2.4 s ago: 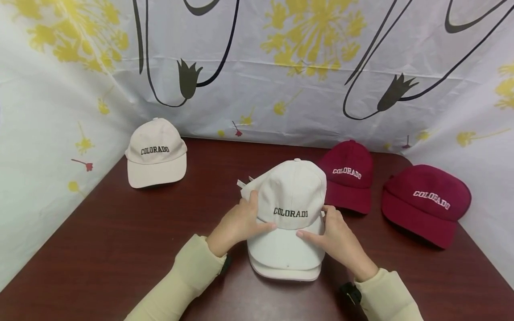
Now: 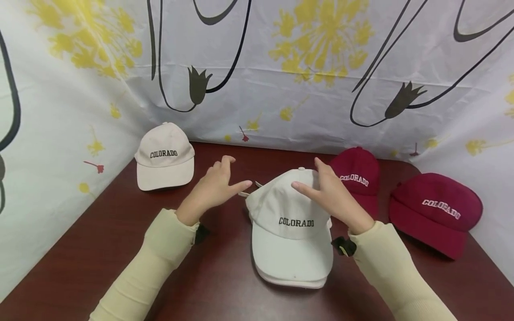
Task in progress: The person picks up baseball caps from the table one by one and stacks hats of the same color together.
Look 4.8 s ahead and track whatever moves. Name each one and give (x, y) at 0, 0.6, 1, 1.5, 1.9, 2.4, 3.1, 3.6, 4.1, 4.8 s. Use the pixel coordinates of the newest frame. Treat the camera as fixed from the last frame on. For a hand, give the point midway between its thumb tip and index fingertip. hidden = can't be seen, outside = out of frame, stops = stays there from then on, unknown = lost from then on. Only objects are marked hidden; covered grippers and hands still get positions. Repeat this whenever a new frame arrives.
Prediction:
cream Colorado baseball cap: (165, 156) (165, 156) (165, 156) (165, 156) (165, 156) (165, 156) (167, 154) (169, 155) (171, 156) (175, 153)
left hand: (246, 171) (224, 163) (205, 158) (181, 159) (165, 162) (155, 164) (152, 163) (155, 162) (160, 165) (165, 162)
right hand: (311, 170) (280, 156) (255, 156) (227, 157) (208, 163) (197, 170) (196, 170) (195, 168) (192, 171) (197, 165)

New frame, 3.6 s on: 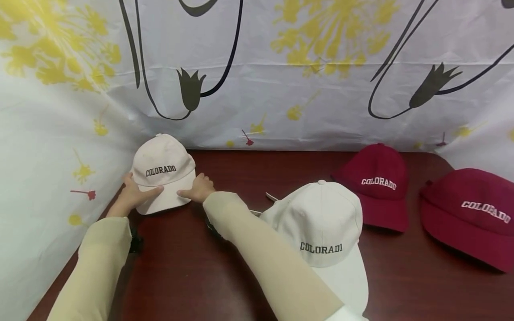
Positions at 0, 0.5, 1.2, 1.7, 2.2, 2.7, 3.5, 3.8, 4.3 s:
cream Colorado baseball cap: (163, 173) (165, 174) (169, 172) (173, 169) (178, 163) (191, 160) (239, 148) (268, 153) (308, 170)
left hand: (149, 180) (155, 182) (160, 179) (159, 175) (162, 168) (173, 164) (218, 153) (245, 156) (281, 171)
right hand: (194, 183) (192, 186) (197, 179) (199, 179) (204, 173) (218, 167) (265, 161) (295, 164) (337, 183)

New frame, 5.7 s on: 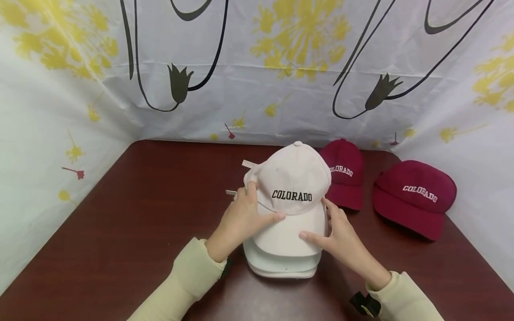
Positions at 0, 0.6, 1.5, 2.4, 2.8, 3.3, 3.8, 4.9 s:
cream Colorado baseball cap: (290, 197) (288, 206) (285, 210) stops
left hand: (274, 200) (273, 211) (271, 218) (273, 214) (285, 200) (318, 190) (369, 205) (405, 204)
right hand: (318, 215) (314, 224) (312, 229) (317, 229) (330, 222) (354, 215) (399, 218) (444, 221)

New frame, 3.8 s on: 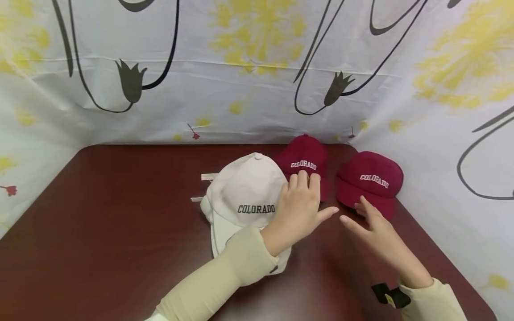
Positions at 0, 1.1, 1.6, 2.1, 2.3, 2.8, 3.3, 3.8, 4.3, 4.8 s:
maroon Colorado baseball cap: (371, 183) (371, 183) (371, 183) (373, 182) (373, 182) (378, 184) (386, 185) (392, 193) (386, 219) (382, 241)
left hand: (331, 197) (363, 192) (360, 197) (359, 199) (359, 200) (357, 201) (362, 200) (360, 202) (354, 224) (353, 245)
right hand: (357, 206) (395, 205) (386, 202) (387, 202) (390, 204) (400, 204) (399, 203) unknown

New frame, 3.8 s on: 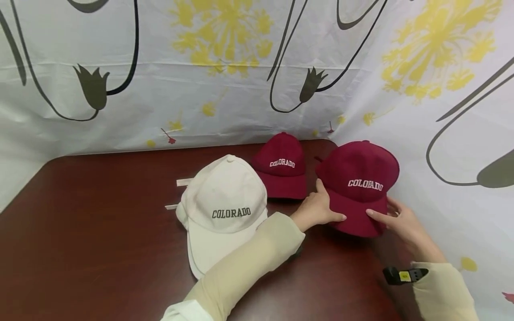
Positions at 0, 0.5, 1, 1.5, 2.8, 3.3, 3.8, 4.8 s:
maroon Colorado baseball cap: (360, 186) (354, 213) (350, 235) (345, 239) (344, 250) stops
left hand: (336, 197) (330, 220) (330, 241) (327, 243) (324, 193) (317, 161) (292, 155) (277, 168)

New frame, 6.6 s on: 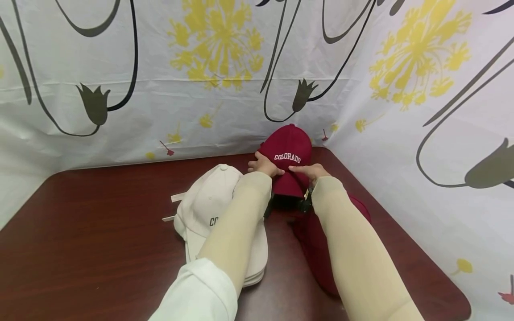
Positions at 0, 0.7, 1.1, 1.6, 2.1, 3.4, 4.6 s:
maroon Colorado baseball cap: (287, 159) (287, 157) (287, 156) (287, 160) (287, 159) (292, 164) (298, 184)
left hand: (275, 162) (275, 159) (275, 157) (275, 156) (275, 153) (281, 153) (296, 165)
right hand: (304, 168) (304, 164) (303, 162) (305, 162) (308, 160) (316, 162) (340, 173)

